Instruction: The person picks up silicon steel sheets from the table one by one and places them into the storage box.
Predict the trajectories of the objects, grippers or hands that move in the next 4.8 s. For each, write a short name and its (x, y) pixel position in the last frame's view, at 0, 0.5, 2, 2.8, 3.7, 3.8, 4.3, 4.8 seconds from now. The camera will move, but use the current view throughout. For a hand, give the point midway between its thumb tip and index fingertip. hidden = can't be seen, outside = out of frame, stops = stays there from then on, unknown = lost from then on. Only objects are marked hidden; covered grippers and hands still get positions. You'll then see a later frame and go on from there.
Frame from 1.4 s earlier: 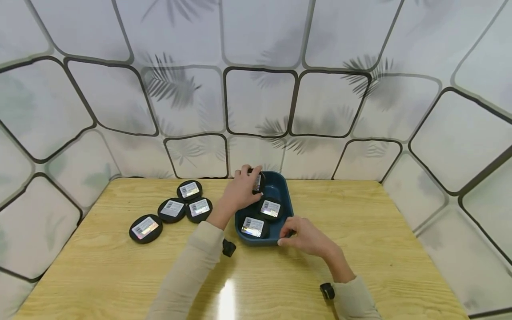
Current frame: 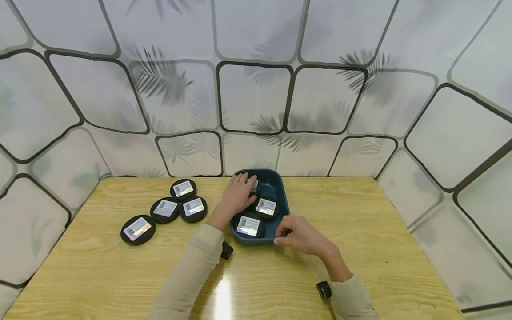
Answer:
left hand: (255, 186) (254, 185) (184, 200) (172, 200) (159, 199) (156, 198) (152, 200) (151, 199)

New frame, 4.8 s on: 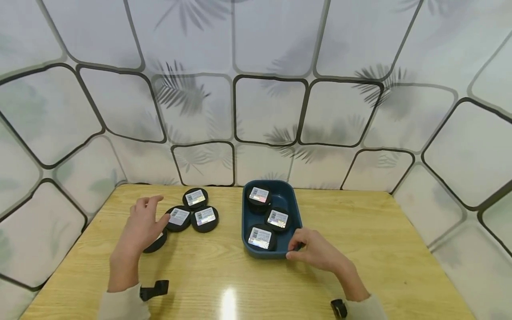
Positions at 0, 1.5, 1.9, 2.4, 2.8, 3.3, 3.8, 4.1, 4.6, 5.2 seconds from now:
black round steel disc with label: (153, 240) (150, 239) (153, 236) (154, 234) (154, 234) (153, 234) (156, 219) (170, 199) (209, 185) (240, 183)
left hand: (165, 206) (174, 220) (165, 224) (158, 231) (157, 230) (158, 229) (163, 216) (178, 196) (215, 181) (246, 181)

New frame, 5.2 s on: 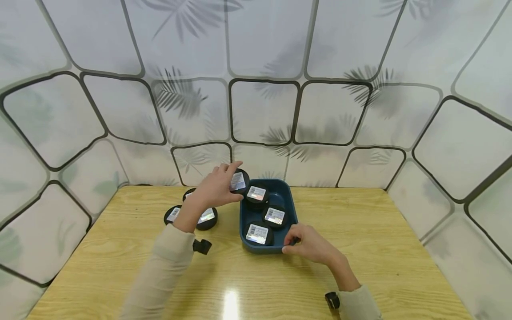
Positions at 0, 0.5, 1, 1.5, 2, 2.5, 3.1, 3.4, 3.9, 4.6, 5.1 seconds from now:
black round steel disc with label: (237, 181) (253, 187) (266, 196) (272, 204) (276, 209) stops
left hand: (243, 179) (257, 185) (271, 195) (277, 203) (282, 208) (282, 213) (276, 205) (264, 200) (245, 206) (231, 215) (219, 212)

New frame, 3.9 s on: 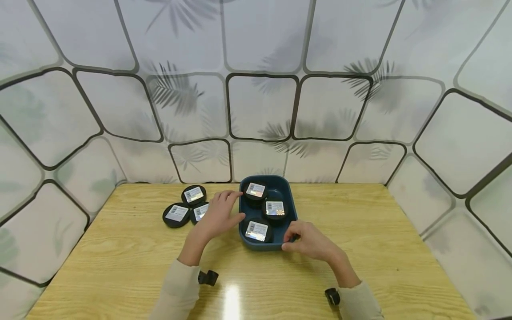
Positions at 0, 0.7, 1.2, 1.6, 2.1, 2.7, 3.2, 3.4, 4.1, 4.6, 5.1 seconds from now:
left hand: (244, 203) (230, 213) (218, 210) (215, 209) (205, 206) (189, 203) (190, 209) (189, 210) (182, 209) (182, 211) (179, 214)

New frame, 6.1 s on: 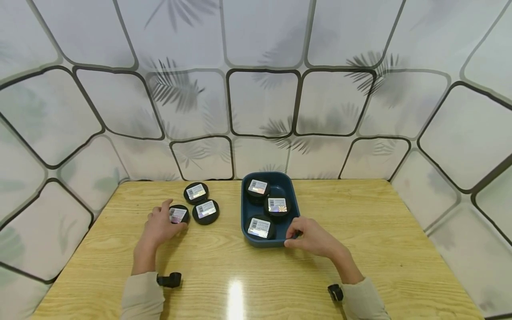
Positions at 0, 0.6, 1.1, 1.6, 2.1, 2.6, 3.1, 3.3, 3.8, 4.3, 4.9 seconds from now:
black round steel disc with label: (177, 215) (185, 205) (202, 201) (221, 200) (241, 205) (252, 211) (257, 215) (258, 215) (259, 216) (260, 218) (260, 221)
left hand: (179, 212) (186, 201) (204, 198) (224, 198) (244, 203) (256, 210) (261, 214) (262, 214) (262, 215) (263, 217) (264, 220)

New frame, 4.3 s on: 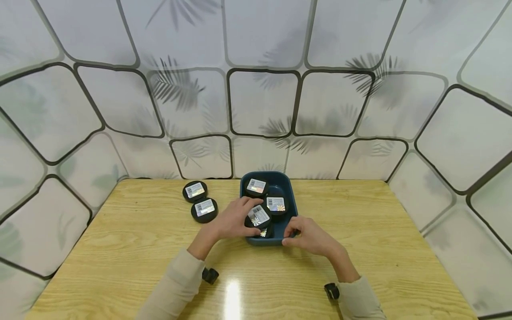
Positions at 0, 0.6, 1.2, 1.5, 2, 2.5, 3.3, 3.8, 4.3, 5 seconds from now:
left hand: (262, 215) (262, 219) (262, 221) (262, 221) (259, 218) (246, 210) (226, 200) (214, 194) (207, 195) (203, 197)

